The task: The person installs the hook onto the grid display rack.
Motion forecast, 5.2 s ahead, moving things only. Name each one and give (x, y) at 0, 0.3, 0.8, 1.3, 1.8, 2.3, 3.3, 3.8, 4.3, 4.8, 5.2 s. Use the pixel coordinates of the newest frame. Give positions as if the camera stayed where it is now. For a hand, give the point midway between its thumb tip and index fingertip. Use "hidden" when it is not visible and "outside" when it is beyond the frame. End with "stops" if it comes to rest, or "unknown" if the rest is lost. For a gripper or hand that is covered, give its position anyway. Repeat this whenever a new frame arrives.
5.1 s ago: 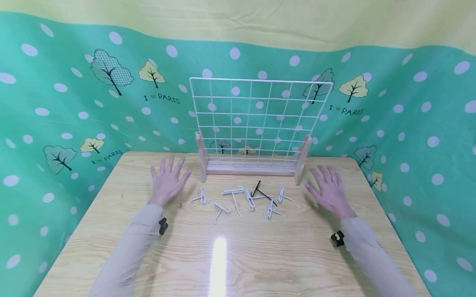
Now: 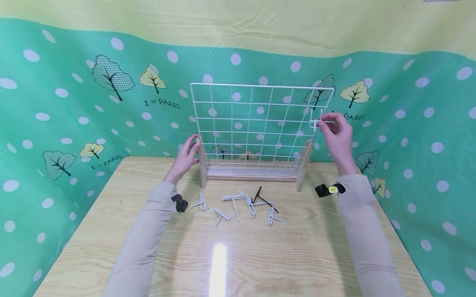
short white wire hook: (316, 120) (318, 114) (318, 111) (317, 113) (316, 117) (318, 119) (312, 117) stops
right hand: (319, 119) (322, 112) (323, 108) (322, 109) (320, 113) (322, 119) (298, 167) (290, 184) (278, 201) (271, 213) (270, 215)

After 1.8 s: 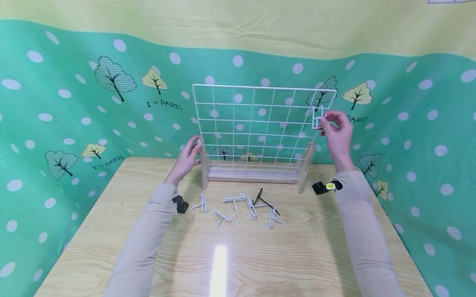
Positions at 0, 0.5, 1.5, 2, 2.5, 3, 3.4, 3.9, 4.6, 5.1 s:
short white wire hook: (274, 219) (274, 219) (274, 219) (274, 219) (274, 219) (273, 219) (273, 219) (273, 219) (272, 212) (274, 208)
right hand: (322, 115) (324, 120) (300, 169) (291, 186) (279, 204) (272, 215) (272, 217) (270, 219) (273, 211) (275, 207)

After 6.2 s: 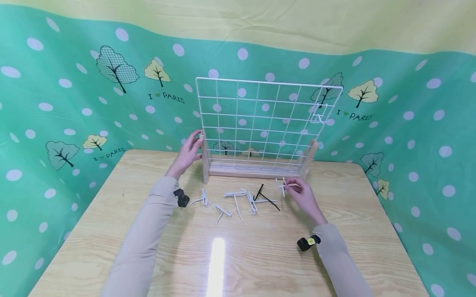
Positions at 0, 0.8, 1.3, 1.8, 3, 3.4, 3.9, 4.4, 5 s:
short white wire hook: (283, 186) (285, 166) (284, 161) stops
right hand: (284, 186) (287, 166) (286, 161) (286, 161) (283, 180) (275, 184) (264, 196) (254, 201) (236, 202)

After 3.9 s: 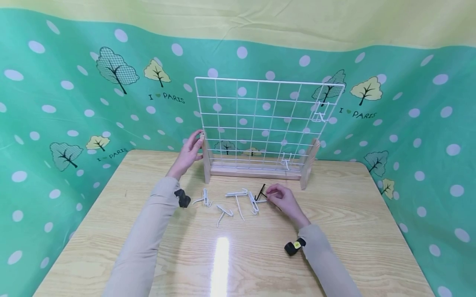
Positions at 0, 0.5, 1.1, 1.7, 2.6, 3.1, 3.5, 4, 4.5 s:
long white wire hook: (237, 198) (237, 198) (237, 198) (231, 197) (227, 199) (235, 191) (243, 183) (249, 180) (259, 170)
right hand: (265, 196) (255, 201) (237, 202) (228, 204) (229, 201) (237, 192) (246, 187) (251, 183) (262, 175)

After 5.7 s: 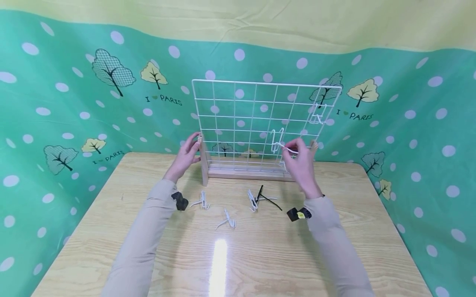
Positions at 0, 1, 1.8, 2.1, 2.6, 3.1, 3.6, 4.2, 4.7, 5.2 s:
right hand: (283, 148) (274, 148) (271, 151) (272, 157) (274, 176) (271, 186) (267, 191) (260, 192) (263, 196) (270, 196)

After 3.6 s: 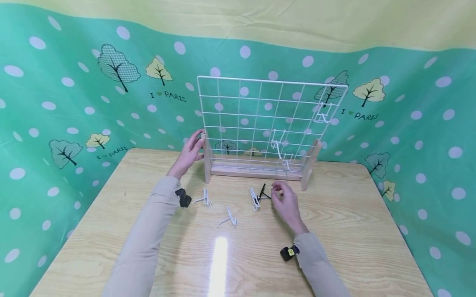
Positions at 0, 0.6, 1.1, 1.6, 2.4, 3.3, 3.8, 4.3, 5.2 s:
black wire hook: (263, 193) (262, 193) (268, 198) (272, 199) (279, 195) (273, 192) (267, 189) (261, 187) (253, 169)
right hand: (270, 189) (263, 190) (266, 194) (272, 195) (281, 193) (276, 195) (270, 193) (263, 189) (255, 172)

